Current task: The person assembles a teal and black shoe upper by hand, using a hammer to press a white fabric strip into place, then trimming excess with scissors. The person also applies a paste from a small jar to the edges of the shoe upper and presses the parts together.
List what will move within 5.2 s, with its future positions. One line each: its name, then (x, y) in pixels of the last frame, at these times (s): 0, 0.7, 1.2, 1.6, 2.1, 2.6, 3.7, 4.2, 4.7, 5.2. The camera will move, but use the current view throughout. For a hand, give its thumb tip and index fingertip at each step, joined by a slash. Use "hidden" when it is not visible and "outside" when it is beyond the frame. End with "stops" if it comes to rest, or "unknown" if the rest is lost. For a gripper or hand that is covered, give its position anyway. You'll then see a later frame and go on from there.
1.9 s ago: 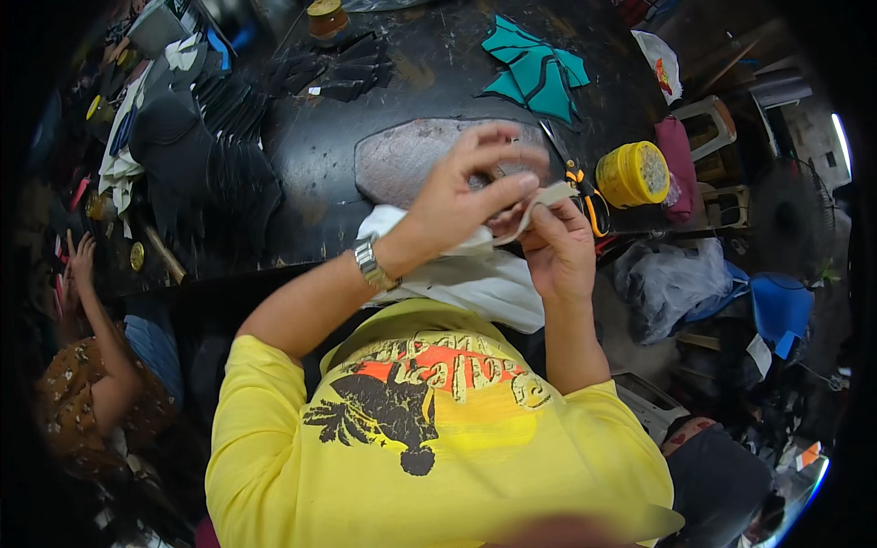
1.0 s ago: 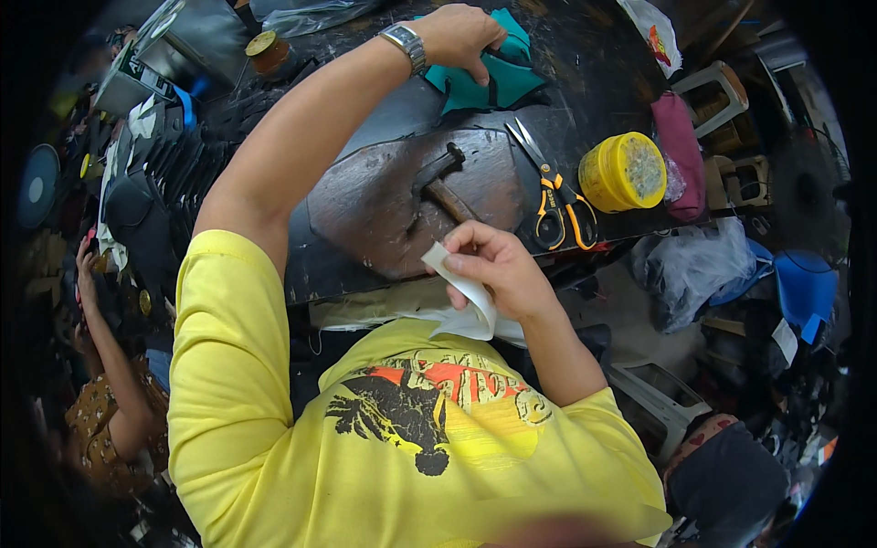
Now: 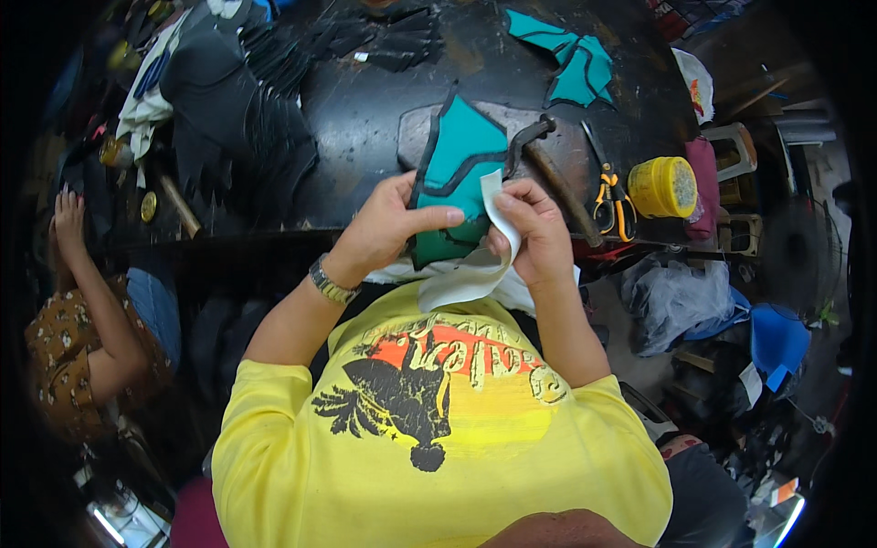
teal and black shoe upper: (456, 178) (450, 170) (446, 168) (447, 165) (450, 164) (454, 167) (449, 161) (435, 169) (434, 170) (440, 178)
white fabric strip: (496, 260) (487, 262) (505, 256) (505, 225) (506, 233) (502, 230) (496, 195) (481, 193) (476, 194) (469, 210)
wooden-handled hammer: (551, 174) (551, 174) (551, 174) (551, 174) (551, 174) (551, 174) (551, 174) (588, 109) (503, 156) (458, 174)
left hand: (458, 216)/(461, 187) (457, 177)/(444, 137) (438, 164)/(439, 95) (440, 173)/(450, 135) (442, 170)/(456, 130) (441, 173)/(458, 148) (433, 164)/(448, 142) (427, 174)/(440, 117) (428, 173)/(440, 116) (432, 169)/(447, 110)
right hand: (503, 197)/(503, 193) (493, 201)/(492, 194) (512, 176)/(509, 172) (488, 156)/(487, 152) (471, 155)/(475, 158) (474, 163)/(480, 154) (515, 189)/(510, 169) (591, 179)/(603, 138) (510, 210)/(505, 162) (480, 208)/(465, 158)

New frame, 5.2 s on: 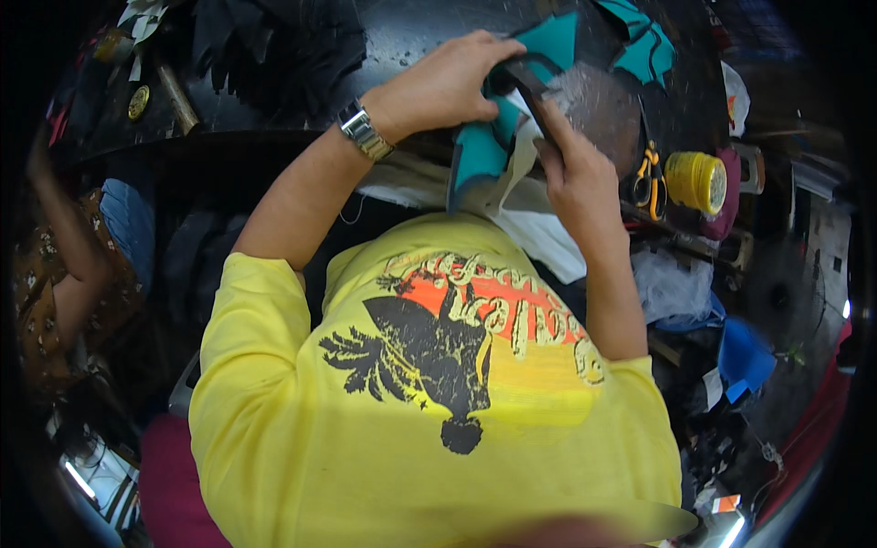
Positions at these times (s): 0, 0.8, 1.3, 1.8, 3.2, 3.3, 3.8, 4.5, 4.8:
teal and black shoe upper: (507, 107) (498, 96) (511, 89) (531, 65) (488, 72) (487, 73) (483, 71) (394, 44) (399, 21)
white fabric strip: (523, 148) (526, 128) (536, 124) (528, 128) (551, 124) (550, 125) (541, 117) (506, 104) (506, 104)
wooden-handled hammer: (537, 107) (559, 106) (628, 126) (645, 154) stops
orange and black scissors: (650, 160) (650, 160) (650, 160) (646, 154) (543, 157) (541, 157) (532, 156) (652, 173) (651, 169)
left hand: (491, 96)/(526, 42) (486, 94)/(508, 40) (453, 99)/(483, 96) (577, 75)/(550, 35) (500, 74)/(492, 50) (498, 75)/(489, 50) (491, 75)/(487, 48) (408, 43)/outside (457, 46)/(448, 9)
right hand: (534, 148)/(537, 94) (554, 147)/(568, 92) (607, 148)/(622, 119) (644, 192)/(654, 165) (560, 201)/(534, 152) (556, 201)/(532, 153) (530, 196)/(524, 154) (644, 193)/(657, 176) (639, 175)/(648, 162)

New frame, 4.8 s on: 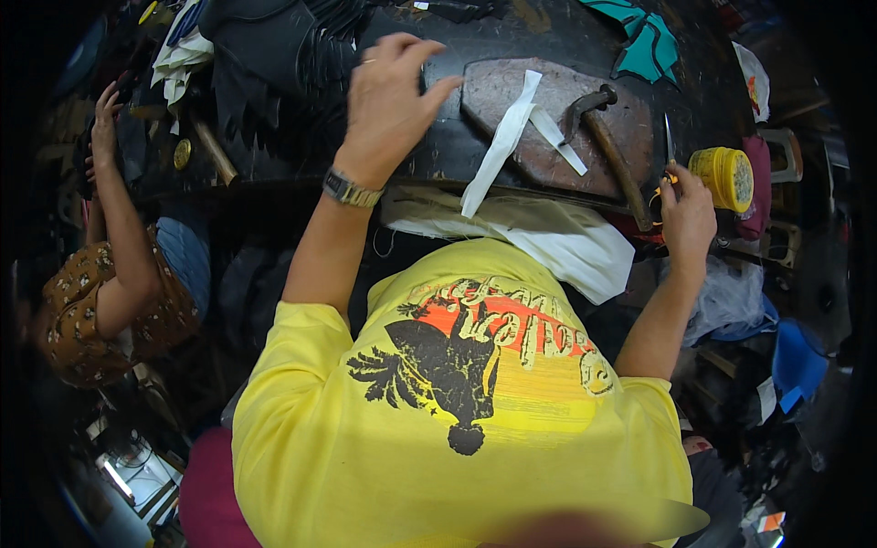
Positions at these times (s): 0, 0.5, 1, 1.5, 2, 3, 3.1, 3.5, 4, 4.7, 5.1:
teal and black shoe upper: (647, 49) (647, 49) (647, 49) (647, 49) (647, 49) (653, 53) (663, 58) (611, 78) (581, 146) (589, 166) (575, 169)
teal and black shoe upper: (612, 11) (612, 11) (612, 11) (612, 11) (612, 11) (612, 11) (625, 9) (558, 35) stops
white fabric strip: (511, 130) (514, 142) (537, 140) (503, 132) (538, 157) (589, 179) (598, 176) (579, 169) (562, 221) (587, 233) (571, 242)
left hand: (454, 82)/(437, 48) (541, 86)/(513, 81) (531, 97)/(511, 116) (436, 40)/(467, 43) (531, 102)/(547, 109) (634, 68)/(618, 52) (653, 68)/(642, 55) (587, 75)/(590, 60) (541, 157)/(563, 128) (568, 165)/(575, 155) (569, 192)/(566, 181)
right hand: (660, 181)/(668, 166) (544, 120)/(549, 108) (557, 128)/(559, 121) (596, 178)/(599, 174) (612, 212)/(621, 192) (642, 174)/(635, 149) (645, 176)/(635, 149) (622, 167)/(612, 134) (598, 173)/(589, 137) (591, 208)/(588, 175) (594, 198)/(580, 188)

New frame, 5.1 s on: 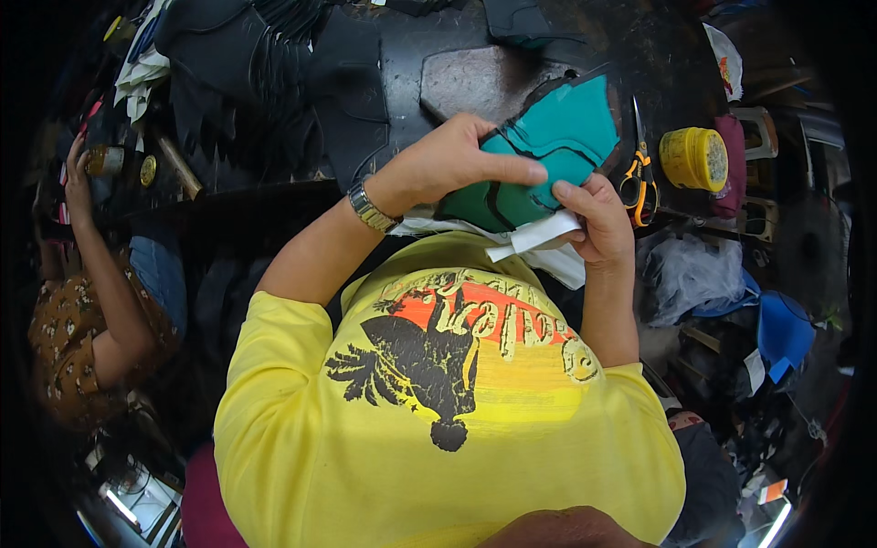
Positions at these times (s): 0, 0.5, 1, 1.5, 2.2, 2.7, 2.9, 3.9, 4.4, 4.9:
teal and black shoe upper: (541, 158) (515, 151) (481, 120) (489, 125) (491, 130) (493, 130) (492, 131) (495, 135) (490, 127) (475, 127)
white fabric strip: (541, 233) (525, 230) (509, 180) (540, 148) (504, 131) (505, 134) (506, 134) (508, 139) (537, 161) (516, 158)
wooden-handled hammer: (592, 138) (592, 138) (592, 138) (592, 138) (592, 138) (592, 138) (592, 138) (592, 138) (592, 138) (637, 93)
left hand: (535, 182)/(533, 170) (513, 193)/(512, 173) (470, 110)/(467, 68) (477, 139)/(485, 79) (484, 143)/(497, 93) (481, 143)/(488, 121) (482, 145)/(488, 123) (477, 139)/(489, 119) (471, 135)/(486, 103) (461, 131)/(477, 79)
right hand: (563, 187)/(548, 177) (539, 185)/(526, 175) (526, 169)/(522, 143) (559, 155)/(562, 118) (520, 130)/(523, 115) (520, 132)/(518, 121) (515, 132)/(519, 117) (524, 150)/(517, 136) (586, 161)/(581, 140) (638, 126)/(654, 92)

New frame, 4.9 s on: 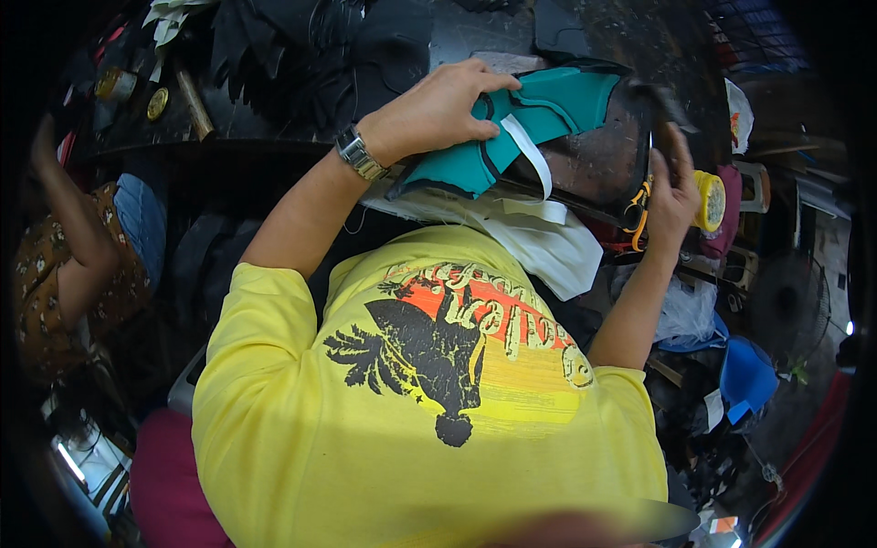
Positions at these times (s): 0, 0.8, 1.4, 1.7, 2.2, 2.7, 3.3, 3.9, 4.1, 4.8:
teal and black shoe upper: (514, 126) (510, 133) (506, 128) (510, 127) (515, 127) (520, 129) (603, 79) (601, 106) (598, 85) (565, 70)
white fabric strip: (539, 164) (537, 165) (527, 139) (539, 164) (539, 164) (544, 168) (549, 145) (581, 171) (598, 153) (602, 94)
wooden-handled hammer: (665, 130) (585, 151) (545, 145) (575, 131) (586, 142) (584, 165) (617, 161) stops
orange and black scissors: (644, 192) (644, 192) (644, 192) (644, 192) (644, 192) (644, 192) (646, 191) (653, 192) (679, 196) (574, 150)
left hand: (492, 128)/(518, 83) (495, 121)/(524, 78) (498, 116)/(518, 69) (494, 120)/(514, 73) (497, 122)/(517, 74) (519, 68)/(530, 60) (583, 105)/(592, 62) (600, 107)/(589, 80) (592, 68)/(581, 46) (541, 77)/(544, 59)
right hand: (653, 159)/(673, 132) (582, 204)/(598, 164) (549, 182)/(556, 137) (586, 187)/(602, 132) (587, 195)/(604, 149) (580, 204)/(597, 168) (641, 205)/(654, 184) (647, 224)/(663, 190) (656, 243)/(674, 192) (569, 190)/(559, 148)

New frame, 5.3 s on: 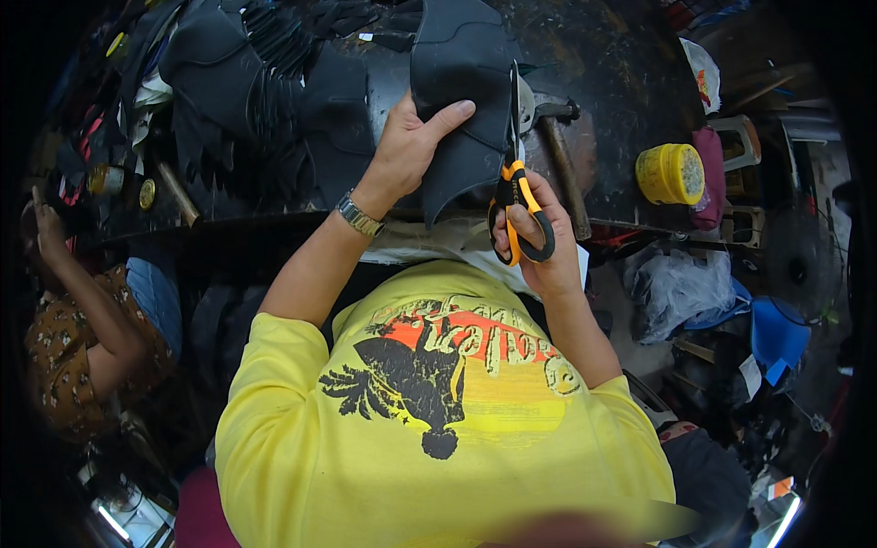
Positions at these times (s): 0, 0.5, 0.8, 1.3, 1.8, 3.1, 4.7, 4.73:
teal and black shoe upper: (463, 99) (419, 98) (328, 103) stops
teal and black shoe upper: (499, 56) (499, 56) (499, 56) (499, 56) (499, 56) (429, 176) (483, 153) (483, 152)
white fabric strip: (526, 104) (493, 159) (493, 159) (493, 159) (493, 159) (493, 159) (530, 202) (526, 201)
orange and black scissors: (515, 167) (528, 174) (628, 167) (609, 203) (609, 203) (609, 203) hidden hidden
left hand: (468, 108)/(465, 81) (429, 98)/(425, 68) (337, 97)/(300, 62) (349, 104)/(341, 61) (425, 118)/(422, 58) (422, 234)/(423, 212) (464, 164)/(479, 104) (465, 165)/(479, 105)
right hand: (510, 208)/(506, 169) (527, 216)/(532, 170) (622, 195)/(640, 173) (586, 140)/(597, 97) (586, 77)/(586, 56) (440, 236)/(491, 138) (601, 165)/(579, 158) (587, 159)/(563, 156)

